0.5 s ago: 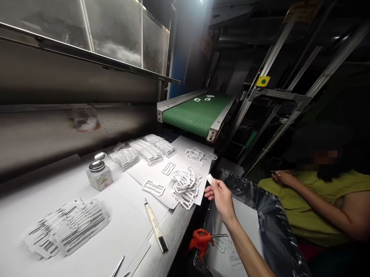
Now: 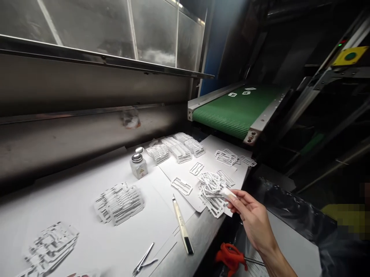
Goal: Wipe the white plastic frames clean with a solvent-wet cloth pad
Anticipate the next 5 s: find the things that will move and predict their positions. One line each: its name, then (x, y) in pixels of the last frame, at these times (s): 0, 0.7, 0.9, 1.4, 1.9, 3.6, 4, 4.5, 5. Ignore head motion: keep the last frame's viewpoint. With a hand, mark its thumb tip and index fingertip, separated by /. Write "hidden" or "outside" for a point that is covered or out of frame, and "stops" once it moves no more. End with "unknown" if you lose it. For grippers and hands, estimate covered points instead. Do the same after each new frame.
white cloth pad: (228, 194) (135, 153) (137, 151) (136, 153) hidden outside outside outside outside
right hand: (230, 195)/(229, 191) (131, 152)/(136, 152) (134, 151)/(138, 152) (133, 152)/(136, 152) (131, 156)/(133, 155) outside outside outside outside

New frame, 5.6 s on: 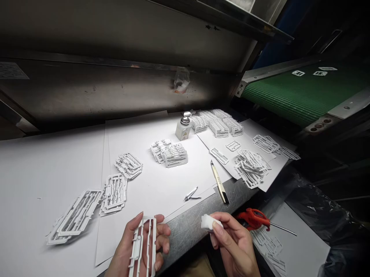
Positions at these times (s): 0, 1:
white plastic frame: (143, 249) (161, 246)
left hand: (151, 215)/(163, 219) (159, 210)/(173, 214)

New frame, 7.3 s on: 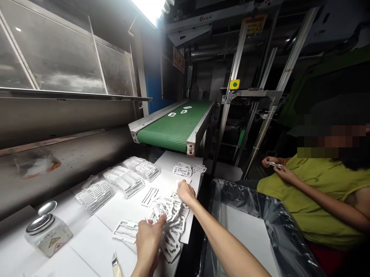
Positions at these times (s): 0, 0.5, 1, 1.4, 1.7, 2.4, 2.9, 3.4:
loose pile of white plastic frames: (171, 219) (169, 222) (167, 222) (165, 222) (165, 223) outside hidden hidden
right hand: (178, 184)/(181, 185) (178, 187)/(182, 190) (177, 188)/(179, 192) (170, 190)/(170, 195) (169, 193)/(169, 198) (108, 238)/(106, 248) outside outside

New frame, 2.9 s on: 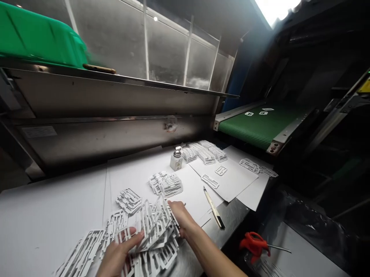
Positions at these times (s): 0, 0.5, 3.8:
loose pile of white plastic frames: (153, 237) (177, 220) (171, 223)
left hand: (147, 228)/(139, 226) (165, 209)/(158, 213) unknown
right hand: (166, 197)/(164, 205) (188, 187)/(187, 197) (192, 253)/(196, 257)

